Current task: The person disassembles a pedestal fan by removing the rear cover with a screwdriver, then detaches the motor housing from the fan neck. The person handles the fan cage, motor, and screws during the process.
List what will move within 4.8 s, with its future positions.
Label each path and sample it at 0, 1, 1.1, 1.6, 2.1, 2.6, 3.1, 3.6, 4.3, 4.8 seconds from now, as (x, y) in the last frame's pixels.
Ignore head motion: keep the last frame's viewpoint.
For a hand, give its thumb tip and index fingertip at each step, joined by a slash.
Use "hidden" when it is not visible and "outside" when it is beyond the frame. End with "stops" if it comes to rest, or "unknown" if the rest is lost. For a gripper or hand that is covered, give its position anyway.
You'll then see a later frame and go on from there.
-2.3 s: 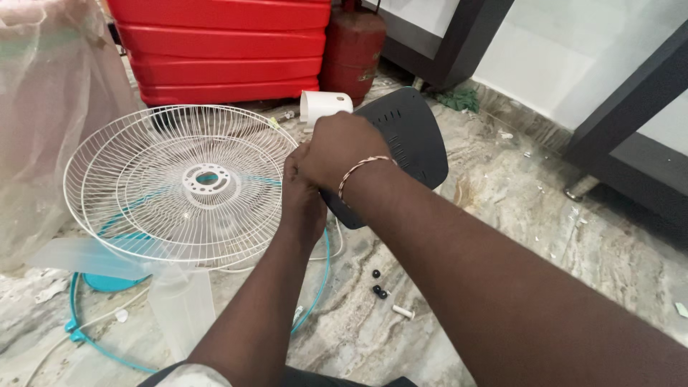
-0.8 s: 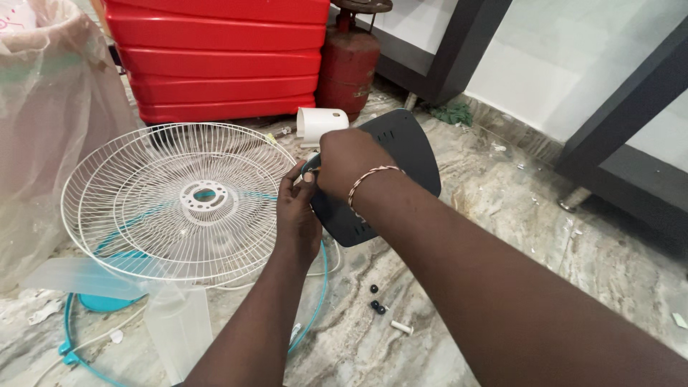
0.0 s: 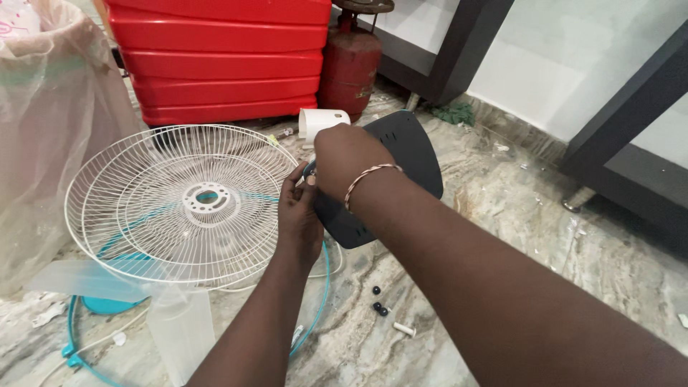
teal fan stand with black base plate: (378, 178) (377, 179) (375, 181) (377, 182) (377, 180) (377, 182) (378, 179) (375, 189) (368, 184) (343, 174)
yellow-handled screwdriver: hidden hidden hidden hidden hidden hidden hidden (406, 176) (446, 203) (422, 205)
left hand: (313, 178)/(307, 165) (313, 178)/(309, 164) (314, 178)/(309, 164) (319, 180)/(311, 162) (320, 181)/(308, 164) (321, 183)/(310, 163) (322, 180)/(309, 163) (324, 179)/(314, 159) (311, 169)/(299, 156) (377, 221)/(379, 227)
right hand: (321, 179)/(335, 163) (315, 180)/(336, 162) (328, 183)/(339, 168) (322, 182)/(335, 166) (321, 191)/(331, 178) (321, 170)/(329, 163) (325, 174)/(331, 184) (393, 184)/(394, 185) (426, 202)/(418, 193) (401, 201)/(399, 189)

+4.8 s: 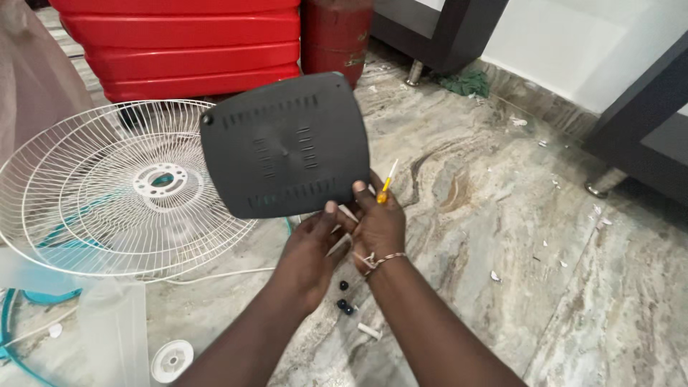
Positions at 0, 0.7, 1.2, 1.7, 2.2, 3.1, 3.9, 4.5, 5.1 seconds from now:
teal fan stand with black base plate: (286, 148) (253, 129) (249, 127) (245, 127) (243, 125) (254, 128) (263, 127) stops
yellow-handled screwdriver: (386, 188) (376, 218) (347, 263) (370, 200) (364, 171) (369, 169) (376, 168) (364, 158) (375, 163)
black rubber foot with screw: (343, 285) (343, 285) (340, 252) (336, 212) (322, 177) (325, 178) stops
left hand: (326, 207)/(335, 214) (301, 177)/(298, 171) (298, 176)/(296, 168) (290, 174)/(293, 169) (292, 173)/(293, 169) (311, 179)/(289, 166) (321, 179)/(296, 168) (323, 179)/(301, 168) (320, 179)/(297, 163)
right hand: (358, 183)/(361, 168) (355, 224)/(356, 228) (347, 281)/(352, 277) (343, 211)/(343, 206) (332, 182)/(334, 172) (337, 175)/(342, 166) (340, 179)/(345, 171) stops

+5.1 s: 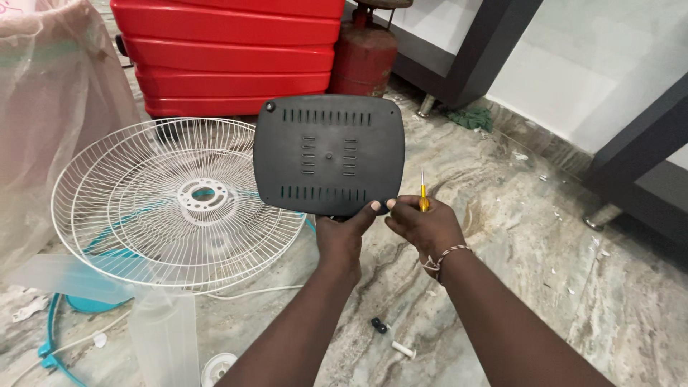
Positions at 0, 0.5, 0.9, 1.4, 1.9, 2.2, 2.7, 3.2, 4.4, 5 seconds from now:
teal fan stand with black base plate: (329, 156) (317, 155) stops
yellow-handled screwdriver: (424, 195) (403, 192) (400, 188) (392, 187) (400, 192) (401, 190) (416, 179) (400, 199) hidden hidden
black rubber foot with screw: (384, 207) (377, 204) (380, 200) (378, 199) (378, 197) (377, 196) (377, 194) (381, 195) (379, 199) hidden
right hand: (392, 203)/(395, 201) (384, 198)/(383, 195) (399, 197)/(390, 199) (383, 195)/(383, 203) (380, 197)/(386, 203) (380, 196)/(385, 202) (409, 193)/(417, 177) (410, 209)/(397, 197) (397, 204)/(409, 213) (380, 208)/(390, 196)

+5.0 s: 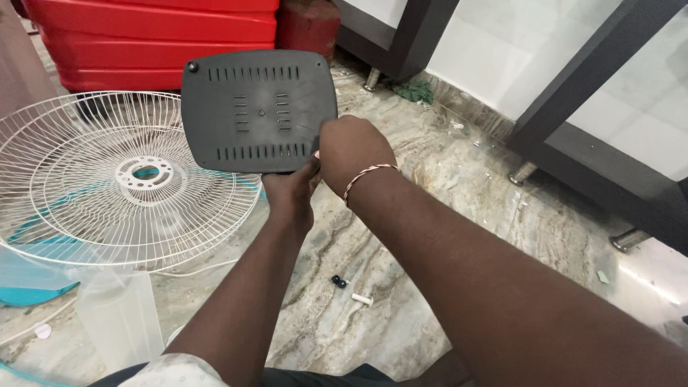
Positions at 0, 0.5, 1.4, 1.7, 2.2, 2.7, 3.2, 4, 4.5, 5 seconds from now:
teal fan stand with black base plate: (260, 112) (262, 113) (263, 114) (269, 116) (270, 114) (275, 118) (275, 119) stops
left hand: (318, 160)/(299, 146) (321, 156)/(294, 145) (322, 161)/(295, 148) (328, 163)/(296, 147) (328, 164)/(294, 150) (328, 167)/(300, 153) (330, 168)/(302, 155) stops
right hand: (327, 162)/(335, 151) (326, 168)/(333, 158) (328, 166)/(341, 157) (356, 153)/(357, 150) (351, 170)/(356, 169) (339, 164)/(350, 161) (342, 169)/(352, 170) (348, 169)/(353, 160) (346, 172)/(360, 181) (350, 171)/(356, 172)

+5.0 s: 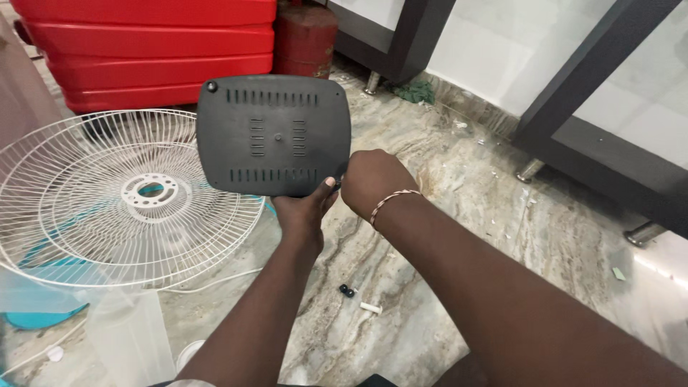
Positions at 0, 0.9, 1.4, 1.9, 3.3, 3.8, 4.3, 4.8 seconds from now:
teal fan stand with black base plate: (275, 137) (275, 137) (278, 139) (277, 140) (298, 147) (303, 175) (320, 206) (325, 225)
yellow-handled screwdriver: (348, 182) (349, 184) (350, 188) (349, 187) (362, 203) (398, 215) (386, 224) (389, 233)
black rubber foot with screw: (337, 184) (337, 187) (339, 188) (339, 189) (348, 199) (356, 214) (371, 227) (373, 242)
left hand: (335, 183)/(302, 169) (335, 184)/(305, 172) (336, 186)/(304, 173) (336, 186)/(306, 173) (345, 200)/(323, 184) (351, 218)/(331, 204) (350, 251)/(346, 252) (339, 288)/(333, 276)
right hand: (354, 180)/(361, 182) (352, 187)/(367, 175) (356, 194)/(369, 206) (360, 197)/(367, 199) (363, 203)/(367, 213) (387, 223)/(386, 235) (374, 228)/(371, 222) (379, 241)/(376, 234)

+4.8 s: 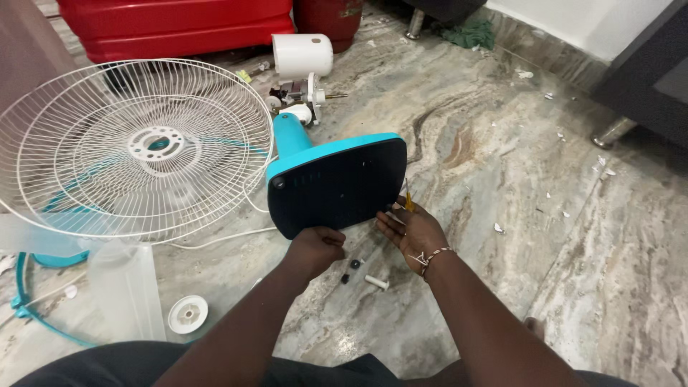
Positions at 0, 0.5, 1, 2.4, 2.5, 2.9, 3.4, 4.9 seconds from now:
teal fan stand with black base plate: (337, 185) (339, 186) (345, 185) (338, 176) (339, 177) (346, 173) (363, 101) (331, 63)
yellow-handled screwdriver: (409, 199) (414, 204) (403, 204) (349, 204) (349, 204) (358, 202) (376, 131) outside
black rubber foot with screw: (389, 207) (387, 210) hidden hidden hidden hidden hidden (340, 161)
left hand: (345, 254)/(342, 241) (338, 294)/(330, 278) (342, 299)/(336, 292) (293, 244)/(291, 231) (284, 233)/(267, 212) (304, 206)/(291, 195) (299, 86)/(299, 94) (226, 37)/(229, 10)
right hand: (396, 208)/(394, 199) (398, 213)/(396, 207) (394, 216)/(385, 210) (339, 220)/(338, 218) (342, 219)/(340, 218) (345, 216)/(343, 210) (355, 146)/(354, 138) (245, 22)/(247, 22)

